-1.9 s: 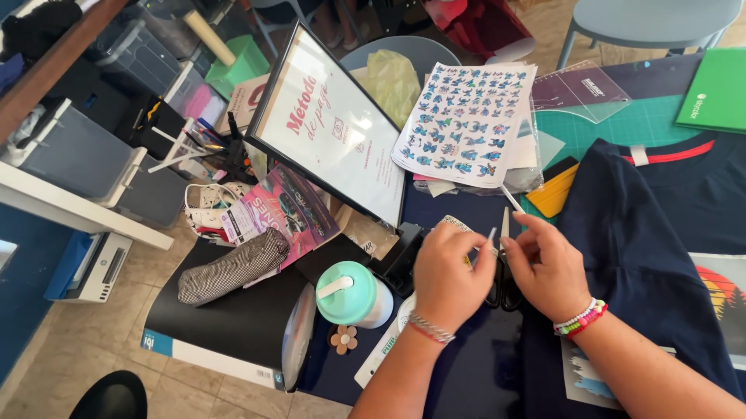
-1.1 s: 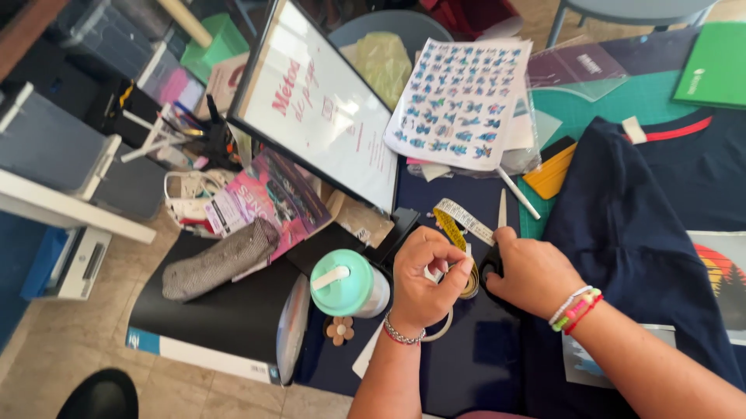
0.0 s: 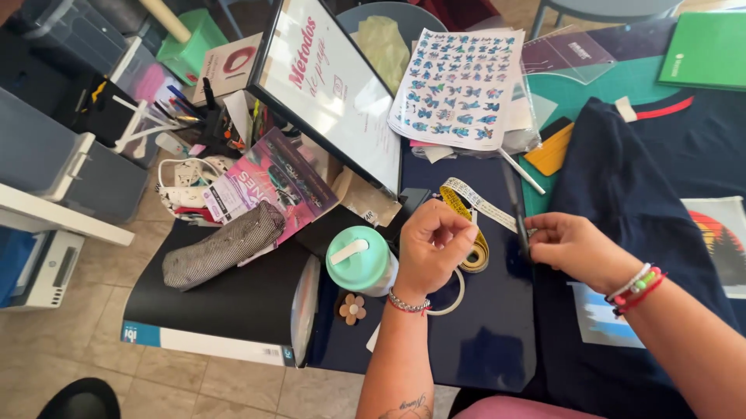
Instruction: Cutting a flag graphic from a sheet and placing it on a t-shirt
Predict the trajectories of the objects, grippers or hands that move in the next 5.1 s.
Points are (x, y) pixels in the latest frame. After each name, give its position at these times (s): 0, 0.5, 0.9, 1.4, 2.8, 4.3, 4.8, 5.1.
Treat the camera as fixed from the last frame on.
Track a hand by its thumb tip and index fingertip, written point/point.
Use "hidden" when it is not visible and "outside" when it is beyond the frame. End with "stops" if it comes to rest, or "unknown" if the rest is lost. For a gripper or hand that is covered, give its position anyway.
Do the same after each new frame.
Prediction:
black-handled scissors: (521, 229) (520, 241) (505, 258) (505, 249) (501, 232) stops
thin white tape roll: (442, 291) (441, 287) (441, 286) (446, 279) (448, 256) stops
thin strip of white tape: (474, 219) (457, 216) (464, 212) (448, 202) (649, 319) hidden hidden hidden
left hand: (473, 228)/(466, 235) (456, 218)/(451, 223) (464, 217)/(458, 222) (449, 209)/(448, 213) (623, 313)/(621, 308) unknown
right hand: (532, 253)/(515, 230) (520, 288)/(520, 234) (521, 298)/(513, 251) (515, 284)/(510, 247) (669, 335)/(645, 304) unknown

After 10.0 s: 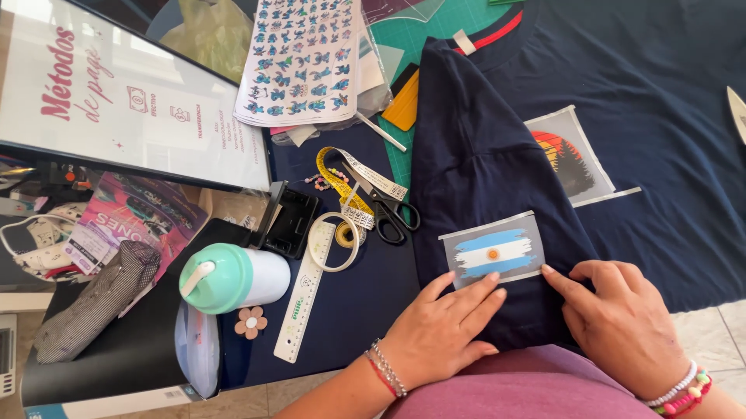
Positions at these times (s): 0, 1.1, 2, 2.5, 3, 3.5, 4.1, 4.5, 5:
black-handled scissors: (382, 201) (382, 201) (382, 201) (382, 201) (382, 201) (382, 201) (382, 201) (382, 201) (400, 196)
thin white tape roll: (333, 242) (333, 242) (336, 237) (334, 229) (339, 229) (344, 230) (349, 232) (323, 241) (323, 241)
yellow and white measuring tape: (351, 194) (351, 194) (351, 194) (351, 194) (351, 194) (351, 194) (373, 182) stops
thin strip of white tape: hidden hidden (356, 188) (365, 189) (369, 214) (393, 235) (392, 244) (401, 249) (379, 248)
left hand: (497, 349)/(501, 293) (334, 294)/(335, 277) (356, 247)/(331, 213) (354, 241)/(328, 207) (365, 239)/(340, 210) (352, 226)/(378, 199) (340, 207)/(347, 212) (399, 259)/(401, 250) (366, 271)/(370, 268)
right hand: (567, 297)/(547, 269) (497, 249)/(484, 239) (364, 179)/(360, 160) (361, 192)/(362, 187) (396, 204)/(391, 193) (419, 246)/(407, 238) (424, 260)/(410, 254) (424, 260)/(409, 249) (403, 226)/(403, 215)

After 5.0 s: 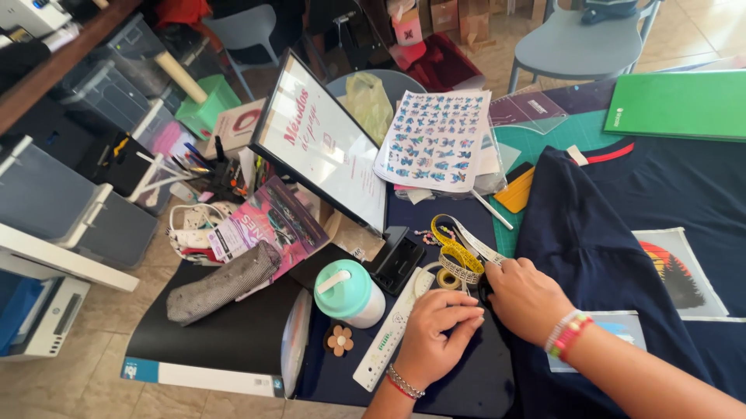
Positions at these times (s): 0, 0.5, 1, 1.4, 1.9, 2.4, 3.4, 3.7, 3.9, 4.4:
black-handled scissors: (498, 266) (514, 266) (518, 297) (511, 296) (527, 275) (548, 250) stops
thin white tape roll: (438, 285) (446, 288) (447, 287) (449, 288) (459, 280) (464, 273) stops
thin strip of white tape: (485, 302) (466, 295) (463, 292) (464, 289) (450, 272) (481, 289) (536, 316) (539, 325) (539, 330) (540, 344)
left hand: (478, 315)/(483, 312) (459, 299)/(458, 274) (460, 300)/(466, 267) (465, 297)/(468, 268) (454, 279)/(455, 275) (485, 299)/(482, 294) (540, 327)/(540, 318) (544, 337)/(547, 325) (547, 344)/(543, 322) (545, 360)/(529, 349)
right hand: (493, 294)/(496, 284) (538, 282)/(524, 262) (540, 342)/(531, 282) (530, 321)/(519, 288) (543, 311)/(540, 277) (556, 282)/(558, 247) (541, 308)/(543, 314) (539, 320)/(539, 309) (546, 315)/(549, 321) (545, 325)/(545, 328)

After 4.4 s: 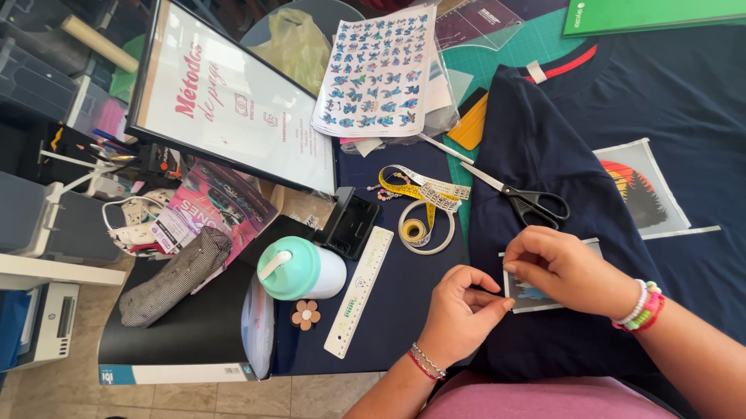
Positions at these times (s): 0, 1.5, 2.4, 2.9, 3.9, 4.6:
left hand: (511, 302)/(494, 294) (515, 308)/(513, 307) (514, 312)/(520, 311) (520, 329)/(525, 324) (445, 203)/(449, 200) (428, 219)/(444, 198)
right hand: (510, 267)/(510, 269) (508, 268)/(507, 269) (510, 267)/(511, 259) (504, 273)/(513, 261) (468, 204)/(467, 196) (468, 222)/(466, 215)

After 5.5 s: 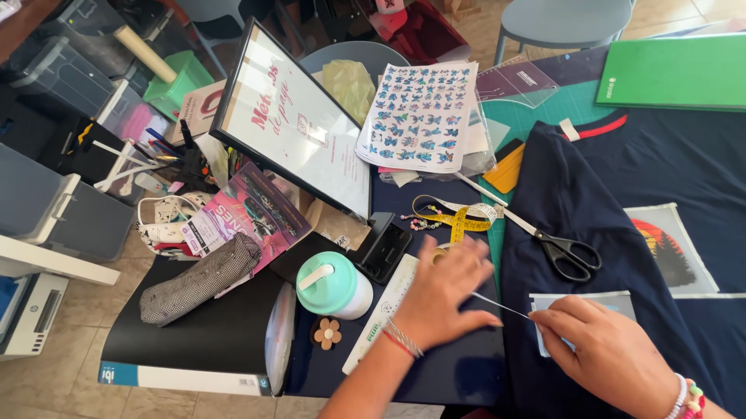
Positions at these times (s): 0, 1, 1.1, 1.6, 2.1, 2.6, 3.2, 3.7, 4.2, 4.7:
black-handled scissors: (542, 237) (542, 238) (544, 242) (537, 310) (507, 326) (509, 318) (543, 303) (572, 233) (585, 234) (585, 234)
thin strip of white tape: (504, 306) (473, 317) (470, 317) (462, 307) (459, 311) (444, 321) (468, 290) (493, 284) (589, 309) (632, 296)
left hand: (501, 322)/(492, 268) (473, 342)/(482, 347) (470, 344)/(478, 346) (453, 328)/(458, 325) (445, 326)/(451, 317) (431, 318)/(437, 313) (460, 290)/(468, 287) (481, 293)/(491, 288) (589, 317)/(593, 301) (637, 312)/(647, 298)
right hand: (541, 329)/(534, 316) (580, 263)/(560, 239) (587, 266)/(574, 259) (564, 351)/(550, 291) (546, 343)/(519, 309) (517, 357)/(521, 317) (558, 339)/(559, 318) (590, 256)/(575, 240) (589, 325)/(597, 315) (519, 391)/(506, 358)

